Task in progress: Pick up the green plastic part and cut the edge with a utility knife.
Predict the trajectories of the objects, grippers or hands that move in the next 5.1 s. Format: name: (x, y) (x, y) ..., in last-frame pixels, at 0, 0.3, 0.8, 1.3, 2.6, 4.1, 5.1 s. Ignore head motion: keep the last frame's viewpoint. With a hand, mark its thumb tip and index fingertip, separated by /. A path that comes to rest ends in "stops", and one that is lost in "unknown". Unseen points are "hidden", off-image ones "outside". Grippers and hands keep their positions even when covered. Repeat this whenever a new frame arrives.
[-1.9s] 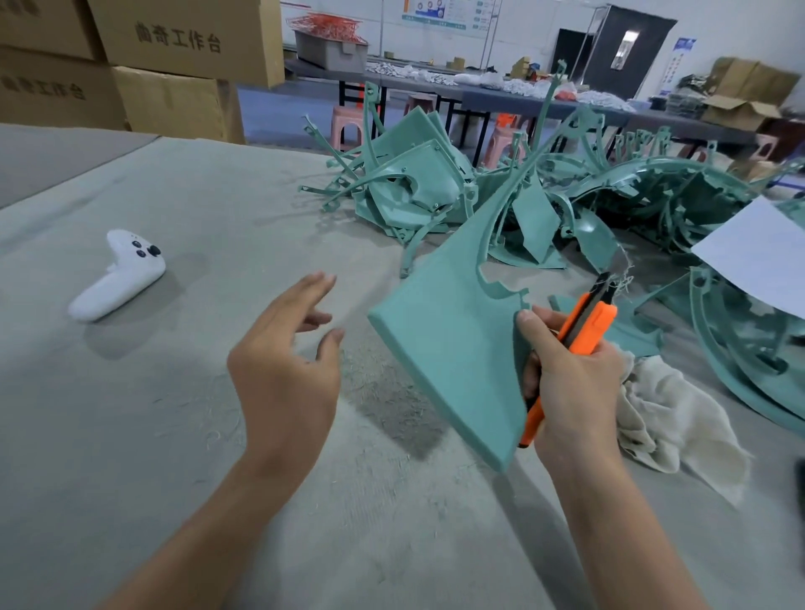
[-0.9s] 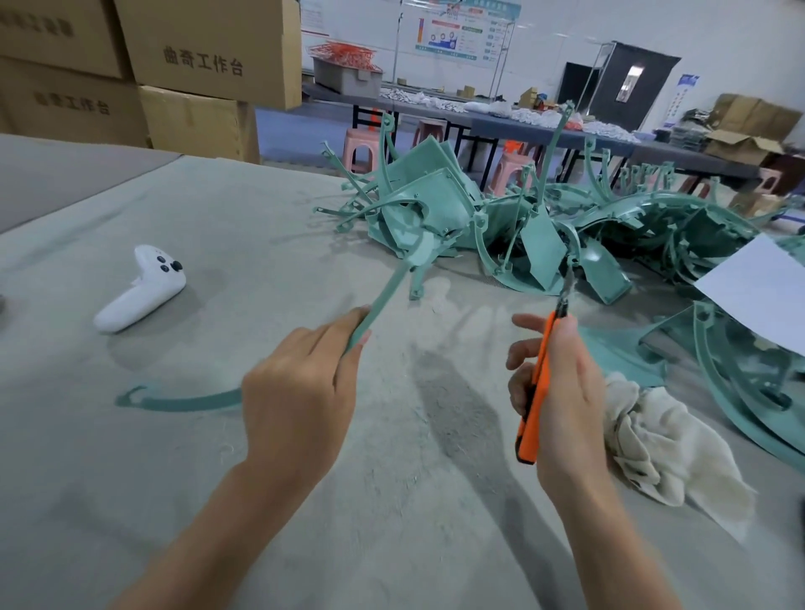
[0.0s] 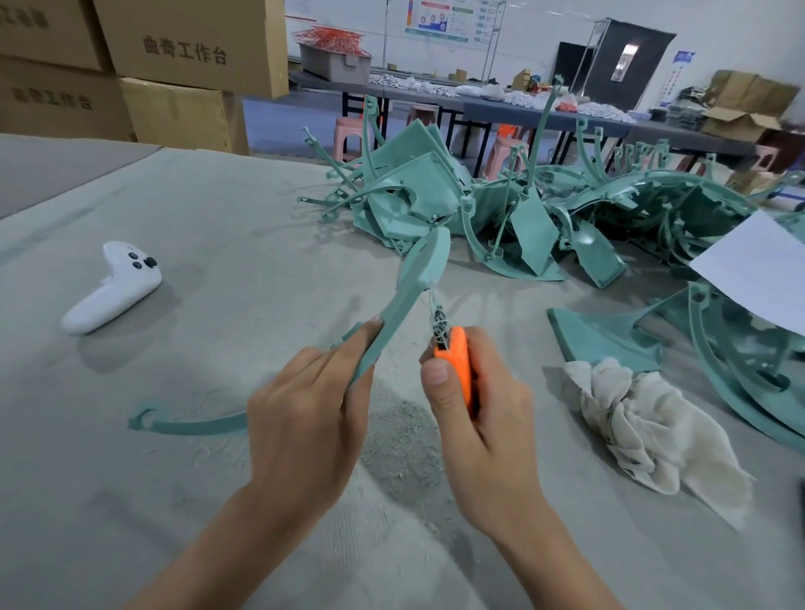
green plastic part: (396, 312) (403, 322) (396, 318) (399, 322) (404, 322) (414, 334) (411, 333)
orange utility knife: (458, 367) (468, 357) (458, 366) (461, 364) (465, 368) (486, 353) (488, 346)
left hand: (365, 346)/(364, 314) (372, 350)/(373, 327) (368, 352)/(367, 323) (371, 355)/(370, 327) (372, 354)/(373, 330) (377, 365)/(378, 340) (377, 360)/(375, 347)
right hand: (429, 355)/(433, 387) (440, 339)/(451, 380) (431, 352)/(441, 390) (441, 343)/(446, 385) (444, 352)/(443, 392) (463, 327)/(469, 378) (462, 318)/(466, 372)

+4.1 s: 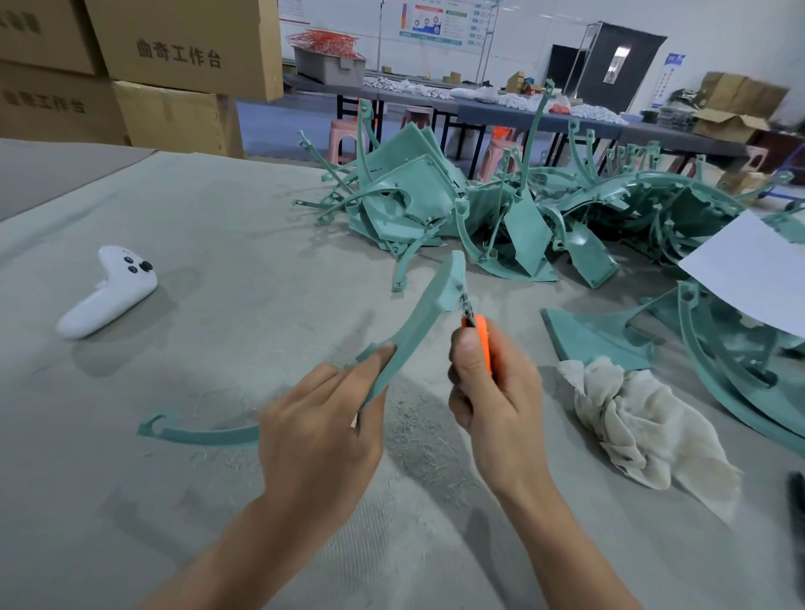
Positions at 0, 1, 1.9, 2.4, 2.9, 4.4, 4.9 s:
green plastic part: (410, 335) (407, 333) (412, 336) (418, 340) (412, 329) (425, 343) (412, 326)
orange utility knife: (481, 352) (480, 346) (482, 347) (495, 346) (479, 348) (507, 338) (508, 348)
left hand: (374, 365)/(375, 341) (374, 360)/(371, 348) (382, 365)/(379, 351) (388, 366)/(384, 358) (385, 365)/(385, 356) (396, 370)/(393, 375) (386, 362)/(381, 357)
right hand: (458, 327)/(464, 377) (456, 318)/(461, 372) (463, 319)/(470, 373) (475, 316)/(476, 367) (462, 320)/(463, 371) (491, 304)/(493, 357) (498, 318)/(485, 367)

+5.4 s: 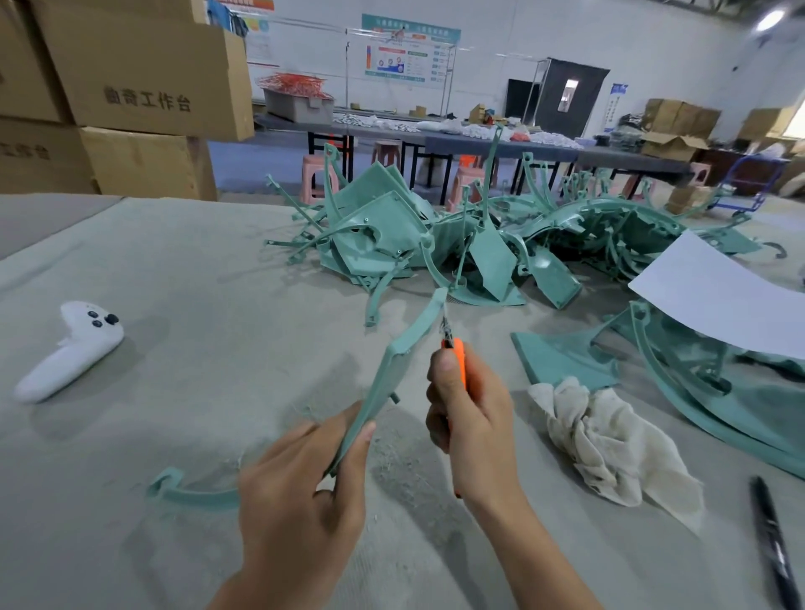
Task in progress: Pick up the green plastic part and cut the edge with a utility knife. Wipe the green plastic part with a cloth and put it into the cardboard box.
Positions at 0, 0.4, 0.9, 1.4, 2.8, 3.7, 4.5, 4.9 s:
green plastic part: (386, 377) (394, 378) (408, 389) (383, 384) (337, 335) (356, 366) (347, 338) (349, 345)
orange utility knife: (458, 384) (511, 406) (535, 392) (548, 414) (501, 426) stops
off-white cloth: (615, 445) (615, 445) (615, 445) (615, 445) (610, 409) (477, 293) (424, 221) (434, 253)
left hand: (358, 415)/(359, 411) (360, 412)/(359, 427) (373, 423)/(370, 437) (355, 414)/(354, 411) (274, 392)/(297, 346) (324, 400)/(329, 407) (313, 390)/(307, 441) (308, 394)/(305, 443)
right hand: (437, 348)/(446, 396) (510, 321)/(479, 357) (486, 326)/(488, 344) (459, 357)/(453, 320) (613, 428)/(594, 383) (527, 270)/(508, 271) (466, 217)/(431, 220) (458, 277)/(439, 244)

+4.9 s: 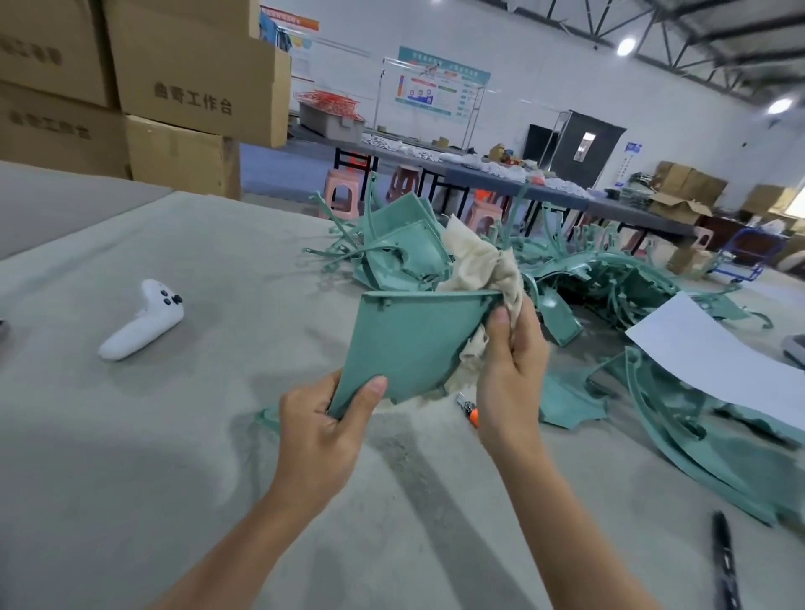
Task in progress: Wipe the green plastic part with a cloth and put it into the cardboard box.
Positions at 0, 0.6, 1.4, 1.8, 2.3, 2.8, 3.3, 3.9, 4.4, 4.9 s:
green plastic part: (409, 346) (388, 291) (337, 209) (389, 339) (352, 357) (337, 339) (288, 356) (281, 349) (300, 344) (290, 321)
off-white cloth: (482, 283) (478, 275) (419, 339) (494, 285) (324, 270) (428, 318) (498, 281) (347, 306) (382, 319) (369, 351)
left hand: (377, 378)/(362, 419) (378, 330)/(384, 358) (340, 265)/(359, 250) (248, 278)/(327, 339) (366, 357)/(350, 382) (326, 344)/(283, 392) (282, 359)/(275, 387) (286, 359)/(277, 387) (290, 342)/(286, 334) (285, 323)/(287, 324)
right hand: (497, 304)/(484, 276) (493, 312)/(487, 242) (393, 357)/(402, 359) (539, 299)/(510, 286) (332, 267)/(328, 279) (428, 267)/(436, 302) (541, 244)/(513, 292) (360, 345)/(341, 338) (364, 336)/(359, 328) (351, 368)/(332, 361)

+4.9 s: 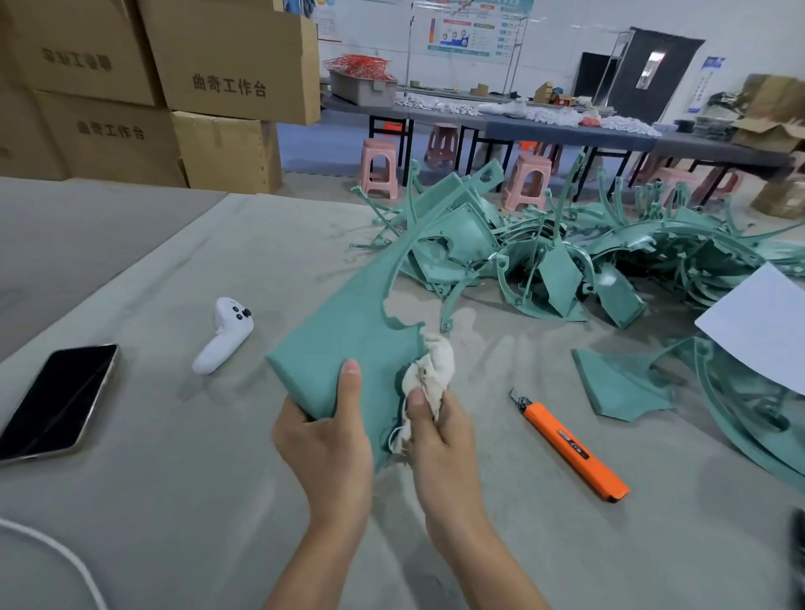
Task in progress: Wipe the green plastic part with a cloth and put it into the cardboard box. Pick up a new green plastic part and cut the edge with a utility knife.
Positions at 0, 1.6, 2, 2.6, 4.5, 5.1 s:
green plastic part: (352, 358) (375, 382) (350, 395) hidden hidden hidden
off-white cloth: (425, 380) (362, 355) (492, 350) hidden hidden (689, 491)
green plastic part: (623, 382) (623, 382) (623, 382) (623, 382) (623, 382) (616, 360)
left hand: (348, 360)/(350, 363) (375, 400)/(389, 411) (349, 400)/(316, 448) unknown
right hand: (409, 390)/(391, 384) (365, 335)/(359, 366) (498, 309)/(486, 313) unknown

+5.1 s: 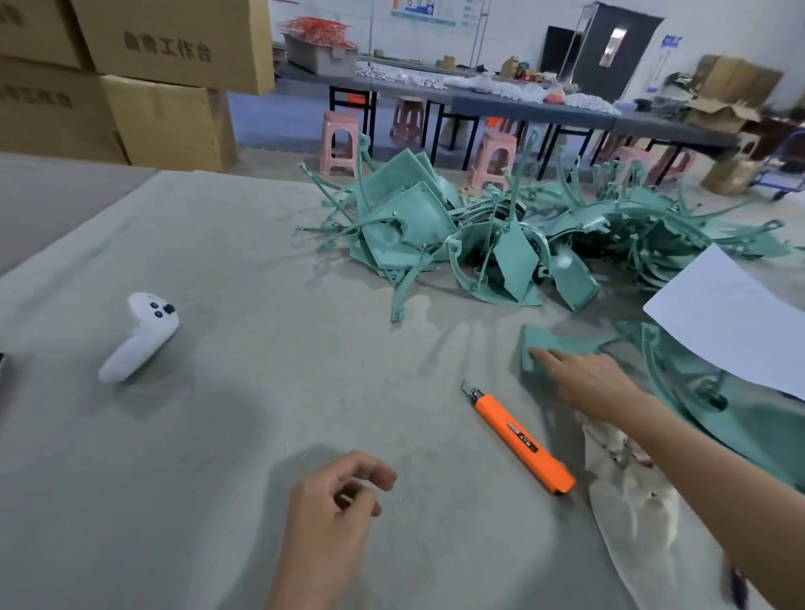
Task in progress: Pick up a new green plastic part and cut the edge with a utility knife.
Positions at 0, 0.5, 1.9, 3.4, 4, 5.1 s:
orange utility knife: (522, 441) hidden (486, 396) (417, 435) (413, 440) (435, 434)
green plastic part: (562, 352) (411, 382) (390, 395) (364, 385) (363, 398) (375, 413)
left hand: (357, 498)/(397, 483) (329, 377)/(382, 399) (340, 390)/(351, 384) (354, 406)/(349, 363) (357, 418)/(351, 373) (366, 426)/(367, 379)
right hand: (570, 373)/(534, 339) (462, 383)/(449, 391) (455, 378)/(452, 385) (416, 433)/(398, 437) (407, 441)/(402, 451) (426, 426)/(428, 443)

